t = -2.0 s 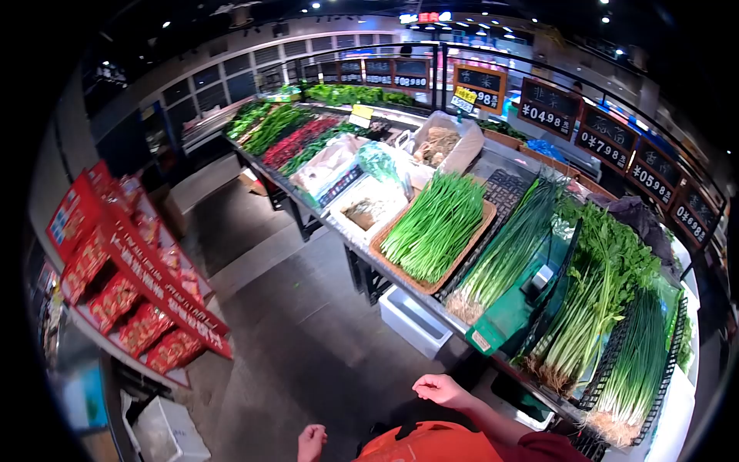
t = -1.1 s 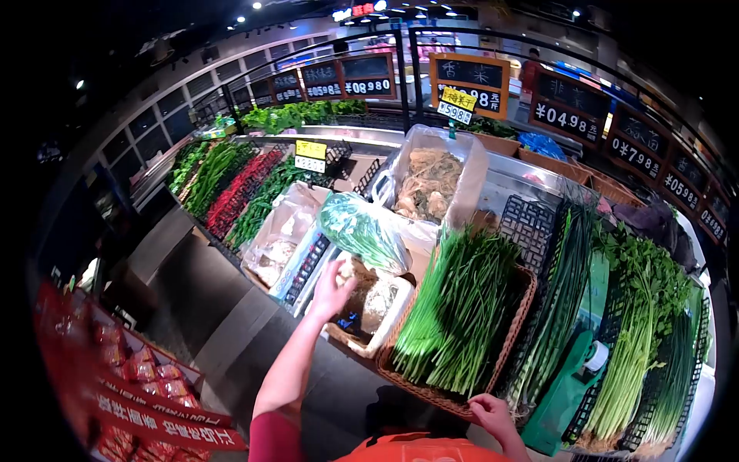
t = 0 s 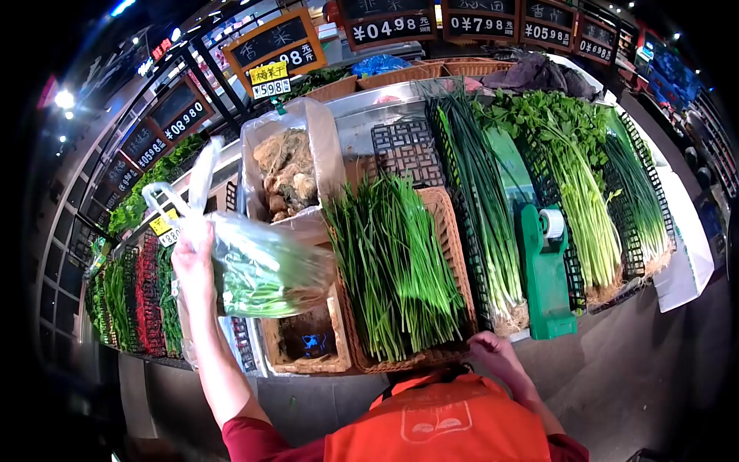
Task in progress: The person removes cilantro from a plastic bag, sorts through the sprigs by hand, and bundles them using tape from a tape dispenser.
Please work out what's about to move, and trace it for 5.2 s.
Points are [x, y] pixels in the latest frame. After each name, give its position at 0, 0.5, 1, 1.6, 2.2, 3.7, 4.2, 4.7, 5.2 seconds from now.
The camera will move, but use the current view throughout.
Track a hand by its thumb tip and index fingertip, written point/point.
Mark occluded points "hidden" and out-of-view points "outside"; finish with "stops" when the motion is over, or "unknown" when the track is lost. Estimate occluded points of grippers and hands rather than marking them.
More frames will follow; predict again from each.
clear plastic bag of cilantro: [261, 268] [414, 243] [413, 247] [406, 251] [414, 243] [410, 257] [341, 366] [289, 376] [274, 365]
wicker basket of garlic chives: [398, 275] [398, 275] [398, 275] [398, 275] [398, 275] [398, 275] [398, 275] [404, 269] [400, 223]
left hand: [208, 225]/[206, 219] [402, 251]/[398, 252] [393, 264]/[390, 261] [392, 265]/[389, 259] [389, 256]/[388, 253] [401, 281]/[390, 264] [276, 359]/[279, 367] [249, 392]/[247, 392] [230, 376]/[228, 376]
right hand: [472, 347]/[470, 345] [486, 315]/[481, 312] [434, 276]/[434, 259] [401, 267]/[407, 257] [408, 278]/[414, 271] [427, 281]/[427, 267] [449, 237]/[450, 224] [406, 207]/[406, 191] [408, 159]/[411, 145]

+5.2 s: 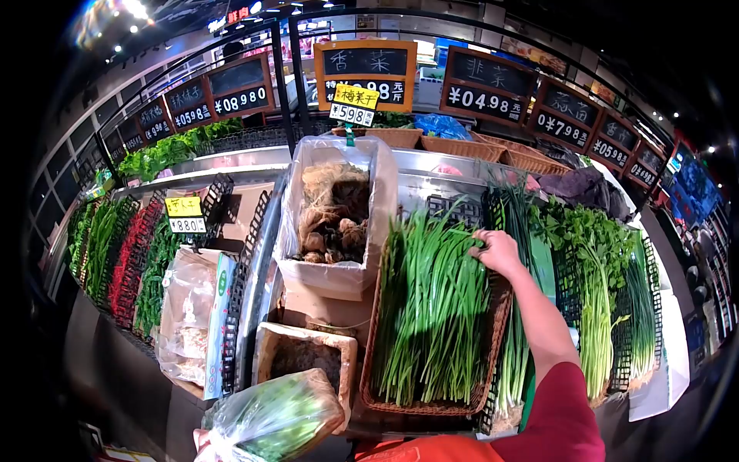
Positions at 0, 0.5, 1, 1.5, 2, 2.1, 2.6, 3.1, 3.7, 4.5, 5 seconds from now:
clear plastic bag of cilantro: [275, 420] [287, 386] [380, 389] [432, 376] [428, 382] [426, 383] [427, 390] [441, 407] [454, 443] [458, 422] [427, 404]
wicker basket of garlic chives: [436, 310] [436, 229] [443, 235] stops
left hand: [227, 424]/[222, 421] [254, 392]/[246, 391] [336, 396]/[329, 387] [417, 378]/[413, 363] [410, 384]/[407, 379] [406, 385]/[403, 379] [419, 394]/[409, 375] [374, 376]/[377, 377] [413, 419]/[409, 374] [497, 454]/[499, 451] [424, 353]/[417, 346]
right hand: [470, 253]/[477, 239] [458, 169]/[460, 156] [488, 238]/[490, 223] [469, 382]/[468, 368] [461, 382]/[464, 388] [461, 383]/[464, 386] [478, 374]/[479, 369] [518, 375]/[519, 378] [514, 448]/[518, 442] [484, 417]/[483, 395] [470, 453]/[472, 454]

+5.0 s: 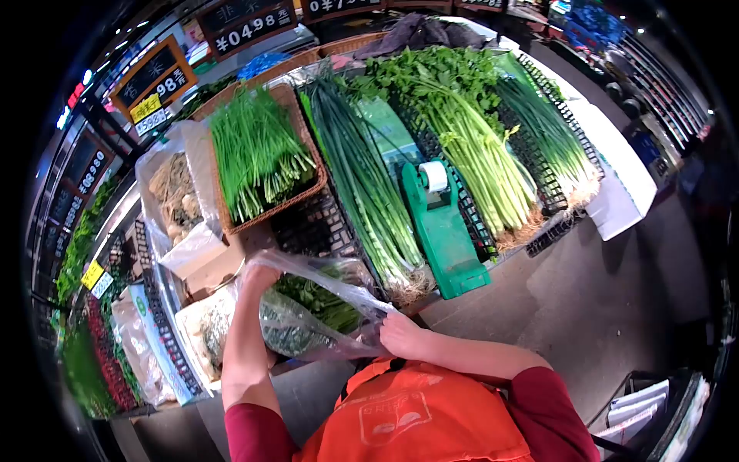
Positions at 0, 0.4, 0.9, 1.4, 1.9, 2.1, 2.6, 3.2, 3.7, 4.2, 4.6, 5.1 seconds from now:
clear plastic bag of cilantro: [320, 307] [318, 311] [323, 310] [323, 310] [323, 310] [323, 310] [306, 313] [318, 309] [328, 309] [323, 312] [311, 315] [311, 315]
strip of clear tape: hidden hidden [439, 192] [457, 204] [490, 302] [482, 300] hidden hidden hidden hidden [471, 303] hidden
left hand: [285, 261]/[281, 259] [303, 303]/[300, 290] [312, 353]/[314, 347] [358, 345]/[359, 339] [382, 334]/[382, 328] [381, 337]/[383, 332] [331, 320]/[331, 315] [325, 300]/[325, 289] [339, 294]/[332, 267] [325, 291]/[324, 265] [321, 294]/[321, 263] [317, 297]/[315, 263]
right hand: [388, 340]/[393, 340] [414, 271]/[411, 271] [440, 191]/[435, 194] [456, 214]/[457, 215] [480, 310]/[477, 312] [475, 312]/[473, 315] [356, 342]/[350, 337] [348, 270]/[351, 265] [356, 267]/[354, 265] [352, 263]/[347, 266] [324, 292]/[322, 279] [332, 285]/[336, 284]

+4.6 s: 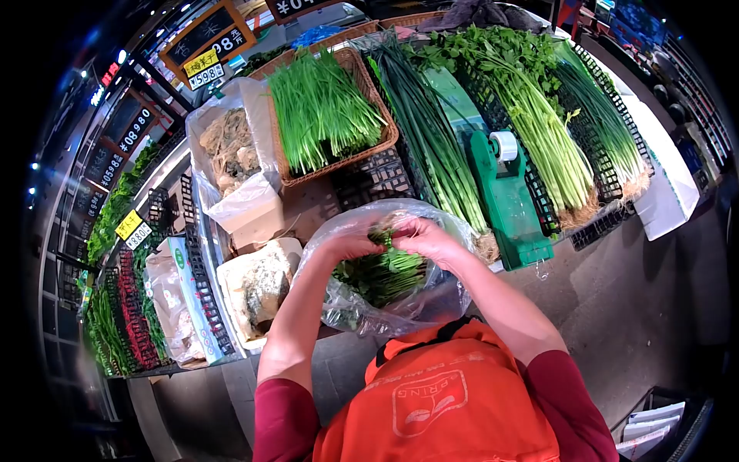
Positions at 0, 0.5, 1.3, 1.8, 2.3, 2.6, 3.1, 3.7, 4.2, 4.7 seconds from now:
bunch of cilantro with roots: [376, 239] [373, 240] [376, 236] [369, 251] [275, 225] [309, 242] [384, 261] [395, 278] [476, 269] [549, 264]
left hand: [386, 250]/[388, 219] [385, 250]/[383, 217] [392, 233]/[378, 219] [383, 259]/[379, 248] [211, 180]/[227, 191] [266, 178]/[279, 199] [396, 226]/[389, 217] [391, 245]/[411, 238] [480, 274]/[477, 240] [543, 234]/[544, 227]
right hand: [393, 245]/[390, 233] [398, 242]/[402, 242] [409, 234]/[408, 231] [404, 251]/[399, 231] [394, 263]/[387, 247] [391, 254]/[386, 240] [384, 275]/[394, 246] [397, 285]/[397, 257] [495, 255]/[497, 255] [587, 286]/[587, 285]

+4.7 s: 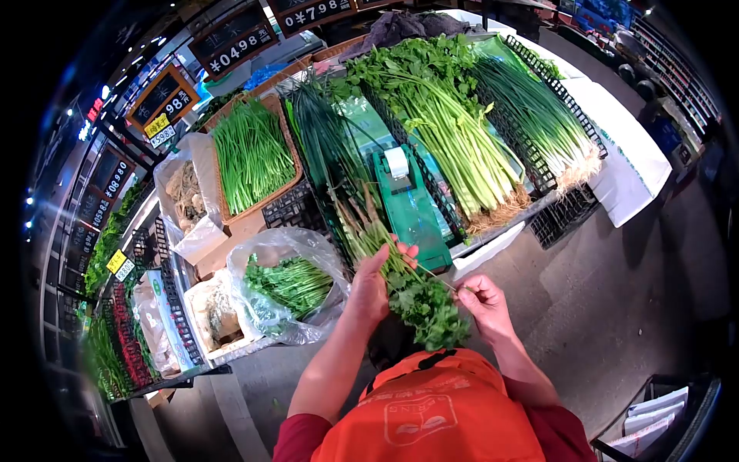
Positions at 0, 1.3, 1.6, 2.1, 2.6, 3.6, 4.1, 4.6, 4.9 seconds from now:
bunch of cilantro with roots: [401, 275] [369, 319] [376, 330] [395, 329] [398, 327] [389, 318] [386, 320] [364, 315] [325, 336]
left hand: [385, 247]/[395, 239] [387, 313]/[381, 300] [380, 313]/[387, 300] [391, 311]/[390, 307] [394, 315]/[401, 304] [405, 323]/[407, 323] [392, 319]/[394, 329] [362, 314]/[369, 321] [318, 335]/[329, 340]
right hand: [461, 294]/[461, 292] [367, 306]/[386, 301] [381, 305]/[388, 308] [395, 307]/[397, 301] [402, 301]/[404, 301] [403, 299]/[403, 299] [400, 302]/[401, 298] [387, 311]/[383, 296] [355, 311]/[349, 304]

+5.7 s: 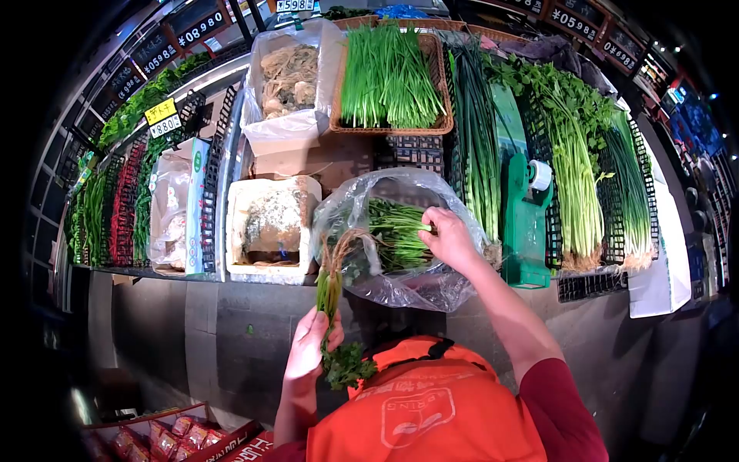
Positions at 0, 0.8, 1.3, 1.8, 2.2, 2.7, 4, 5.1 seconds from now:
bunch of cilantro with roots: [331, 314] [364, 278] [348, 256] [340, 243] [368, 227] [479, 209] [551, 291] [564, 300]
single cilantro sprig: [404, 228] [424, 216] [419, 200] [464, 194] [516, 196] [561, 297] [551, 301] hidden
left hand: [320, 311]/[338, 319] [352, 270]/[370, 276] [337, 243]/[358, 245] [327, 238]/[350, 235] [363, 223]/[383, 211] [482, 214]/[486, 203] [548, 310]/[550, 292] [564, 321]/[566, 277]
right hand: [423, 233]/[429, 222] [454, 213]/[455, 205] [466, 202]/[468, 197] [515, 192]/[514, 183] [589, 200]/[592, 192] [594, 267]/[599, 269] [579, 255]/[590, 263] [576, 273]/[569, 278]

